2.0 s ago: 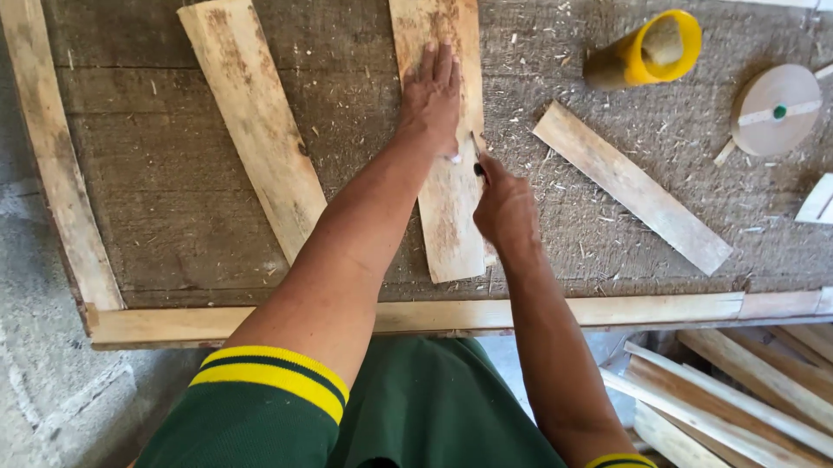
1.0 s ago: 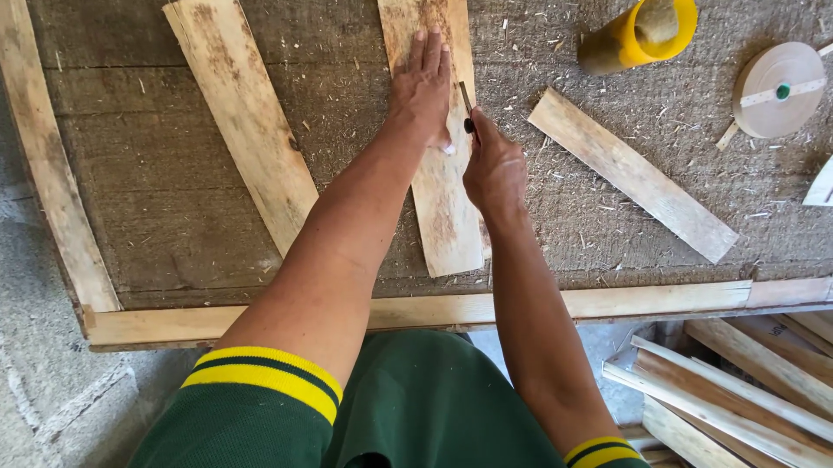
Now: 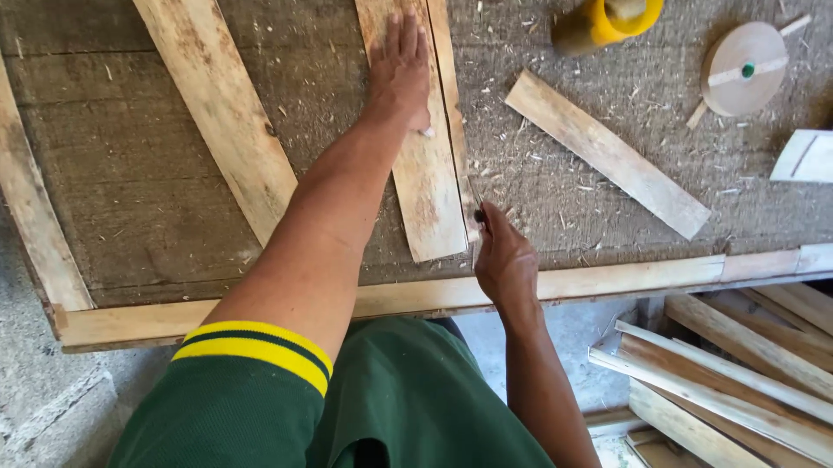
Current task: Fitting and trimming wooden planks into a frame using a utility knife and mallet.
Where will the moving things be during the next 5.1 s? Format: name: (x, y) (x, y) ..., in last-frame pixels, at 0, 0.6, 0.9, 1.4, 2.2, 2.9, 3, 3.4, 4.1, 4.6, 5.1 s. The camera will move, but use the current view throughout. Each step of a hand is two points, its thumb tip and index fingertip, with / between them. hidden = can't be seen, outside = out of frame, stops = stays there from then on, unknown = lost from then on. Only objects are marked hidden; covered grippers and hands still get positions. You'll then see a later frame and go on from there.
red utility knife: (480, 213) (482, 233) (514, 224) (461, 186) (577, 240) (658, 224) (641, 211) (503, 179) (659, 211) (689, 232) (542, 212)
wide plank with brown stained end: (414, 124) (418, 112) (418, 104) (411, 83) (597, 93) (639, 117) (642, 117) (649, 134) stops
wide plank with edge knot: (219, 110) (219, 110) (219, 110) (219, 110) (219, 110) (219, 110) (219, 110) (219, 110) (219, 110) (250, 112) (258, 124)
thin narrow wood strip: (453, 117) (453, 117) (453, 117) (453, 117) (453, 117) (453, 117) (453, 117) (475, 118) (726, 105) (689, 152) (701, 141)
left hand: (420, 134)/(417, 27) (425, 100)/(453, 91) (414, 102)/(446, 59) (398, 196)/(380, 167) (402, 197)/(391, 183) (371, 220)/(359, 212) (388, 225)/(376, 215) (423, 223)/(403, 209) (338, 215)/(320, 208) (344, 226)/(256, 221) (326, 246)/(223, 235)
right hand: (488, 230)/(484, 206) (490, 246)/(486, 223) (505, 254)/(500, 224) (408, 231)/(458, 182) (516, 276)/(557, 220) (567, 229)/(646, 223) (566, 221)/(629, 212) (470, 213)/(487, 189) (610, 206)/(622, 208) (645, 222)/(673, 226) (517, 243)/(526, 220)

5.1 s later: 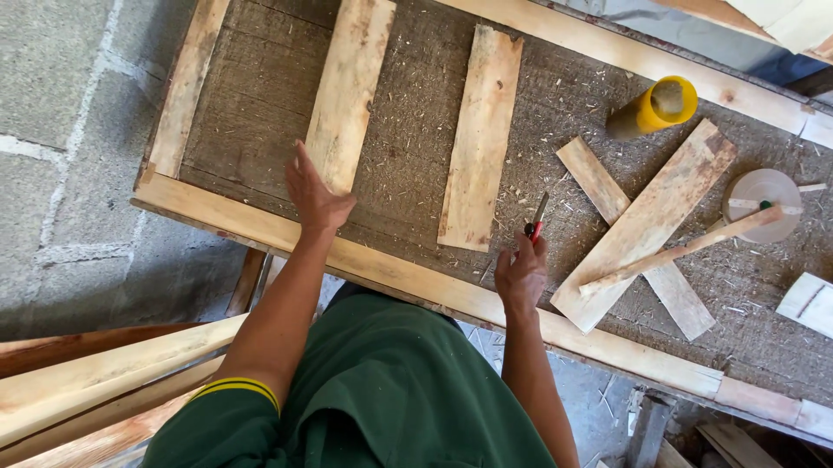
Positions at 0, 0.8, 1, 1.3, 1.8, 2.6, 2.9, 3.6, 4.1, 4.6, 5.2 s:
red utility knife: (534, 229) (447, 176) (450, 173) (461, 173) (404, 121) (281, 98) (289, 75) (287, 74) (199, 90) (219, 92) (226, 105)
wide plank with jagged end: (480, 138) (476, 120) (476, 120) (484, 131) stops
wide plank with edge knot: (349, 97) (346, 120) (336, 119) (326, 114) (328, 112) (312, 102) (315, 106) (347, 83) (379, 74) stops
left hand: (355, 195)/(292, 142) (244, 129)/(277, 83) (229, 104)/(278, 79) (223, 102)/(233, 62) (231, 127)/(206, 94) (222, 92)/(195, 56) (226, 94)/(204, 64) (267, 124)/(262, 118) (308, 100)/(306, 96) (309, 128)/(318, 107) (305, 125)/(318, 106)
right hand: (506, 251)/(519, 232) (419, 214)/(473, 196) (422, 213)/(476, 197) (436, 206)/(487, 195) (413, 161)/(432, 147) (336, 149)/(332, 138) (327, 149)/(339, 107) (344, 127)/(339, 119) (288, 146)/(278, 122) (298, 152)/(284, 120) (305, 155)/(291, 138)

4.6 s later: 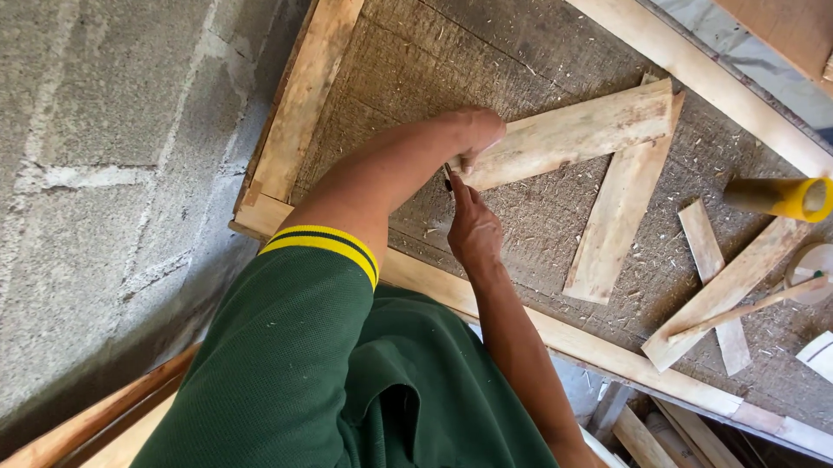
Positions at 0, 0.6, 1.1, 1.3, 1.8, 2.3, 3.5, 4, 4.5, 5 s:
red utility knife: (452, 183) (454, 199) (469, 233) (493, 262) (538, 267) (581, 254) (585, 284) stops
wide plank with edge knot: (564, 135) (564, 139) (561, 138) (560, 144) (545, 146) (472, 104) (481, 121) stops
thin narrow wood strip: (748, 309) (748, 309) (748, 309) (748, 309) (748, 309) (748, 309) (771, 313) (758, 305) (774, 320) (551, 192)
left hand: (468, 177)/(473, 146) (466, 174)/(475, 146) (468, 178)/(479, 150) (467, 181)/(482, 146) (464, 183)/(503, 109) (377, 75)/(450, 36) (590, 211)/(599, 194) (764, 338)/(762, 320) outside (566, 242)/(564, 219)
right hand: (470, 218)/(455, 174) (479, 224)/(458, 195) (486, 253)/(472, 227) (508, 276)/(500, 257) (550, 273)/(547, 267) (588, 268)/(593, 266) (704, 330)/(736, 351) (709, 340)/(719, 344) (711, 376)/(721, 370) (545, 296)/(536, 289)

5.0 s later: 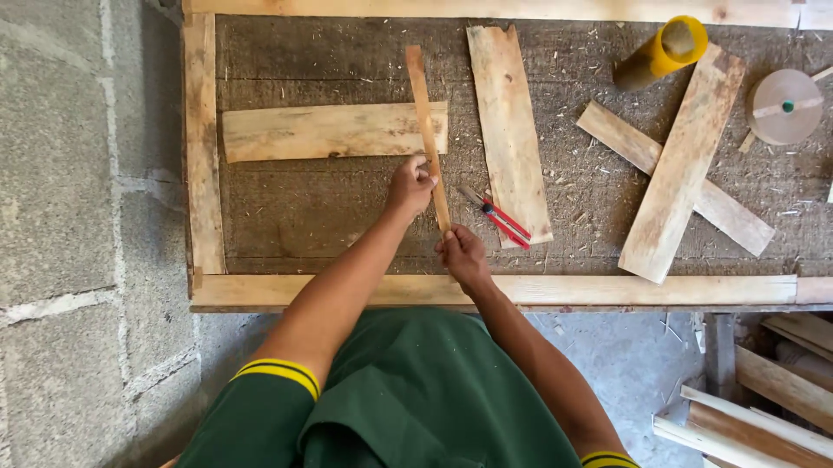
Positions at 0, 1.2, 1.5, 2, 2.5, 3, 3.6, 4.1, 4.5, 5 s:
red utility knife: (498, 218) (498, 218) (498, 218) (498, 218) (498, 218) (479, 205) (439, 120) (432, 122) (432, 132) (434, 151)
thin narrow wood strip: (429, 149) (427, 149) (426, 148) (424, 150) (425, 158) (420, 159) (414, 154) stops
left hand: (438, 180)/(431, 163) (431, 155)/(435, 111) (432, 155)/(434, 110) (431, 154)/(432, 110) (430, 153)/(432, 111) (417, 150)/(424, 106) (407, 133)/(421, 113) (413, 132)/(421, 111) (410, 136)/(422, 112) (406, 133)/(421, 110)
right hand: (445, 234)/(439, 233) (428, 229)/(443, 202) (429, 228)/(443, 201) (428, 230)/(443, 204) (439, 225)/(458, 199) (481, 214)/(490, 211) (441, 135)/(443, 113) (436, 130)/(434, 116) (433, 140)/(429, 126) (439, 162)/(434, 150)

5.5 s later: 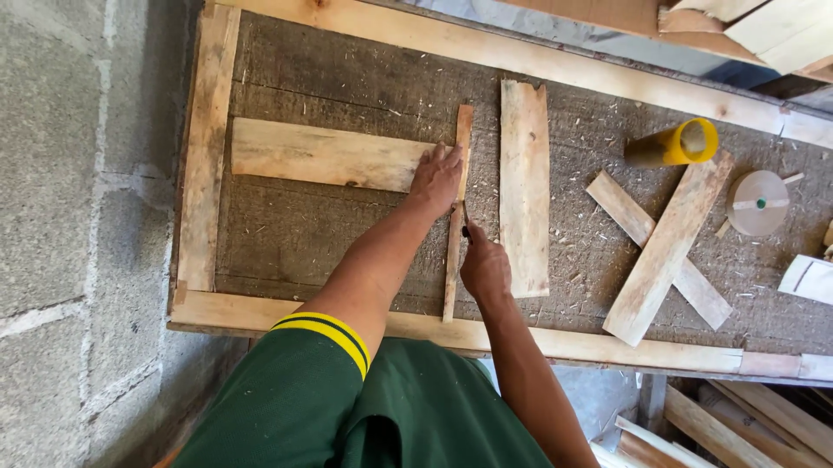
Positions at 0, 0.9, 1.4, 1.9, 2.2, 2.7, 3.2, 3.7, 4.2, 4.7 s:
red utility knife: (466, 229) (468, 172) (466, 220) (482, 176) (471, 168) (470, 187) (486, 205) (467, 168) (488, 237) (542, 244)
thin narrow wood strip: (457, 212) (453, 212) (455, 212) (455, 211) (454, 210) (456, 209) (456, 212) (453, 210) (457, 212) (458, 239)
left hand: (448, 186)/(460, 157) (446, 186)/(457, 156) (442, 178)/(457, 156) (442, 173)/(458, 156) (441, 182)/(457, 159) (438, 183)/(457, 157) (438, 177)/(457, 155) (439, 180)/(454, 157) (444, 185)/(459, 154) (410, 199)/(421, 141)
right hand: (475, 240)/(471, 221) (473, 182)/(471, 165) (470, 231)/(465, 214) (487, 188)/(482, 176) (478, 182)/(473, 163) (476, 199)/(468, 184) (487, 218)/(480, 207) (468, 178)/(469, 161) (495, 254)/(497, 245) (531, 249)/(548, 244)

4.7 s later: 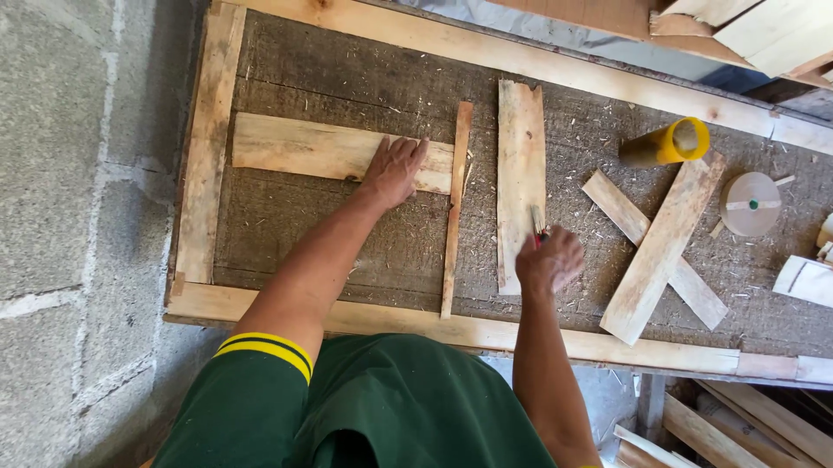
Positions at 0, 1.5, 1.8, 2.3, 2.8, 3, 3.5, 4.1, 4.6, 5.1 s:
red utility knife: (538, 237) (554, 263) stops
wide plank with edge knot: (346, 152) (346, 152) (346, 152) (346, 152) (346, 152) (346, 152) (379, 158) (399, 108) (401, 94) (388, 85)
thin narrow wood strip: (456, 209) (456, 209) (456, 209) (456, 209) (456, 209) (461, 241) (504, 248) (514, 201) stops
left hand: (409, 191)/(421, 134) (382, 265)/(372, 247) (381, 277)/(368, 254) (382, 284)/(369, 258) (350, 231)/(337, 221) (318, 196)/(316, 195) (324, 169)/(325, 175) (328, 107)/(330, 115) (247, 56)/(240, 44) (267, 72)/(242, 31)
right hand: (527, 239)/(544, 234) (505, 235)/(486, 210) (496, 249)/(477, 225) (541, 252)/(545, 250) (450, 270)/(478, 249) (454, 266)/(469, 258) (476, 251)/(496, 236) (431, 125)/(430, 116) (442, 110)/(431, 113) (427, 97)/(425, 113)

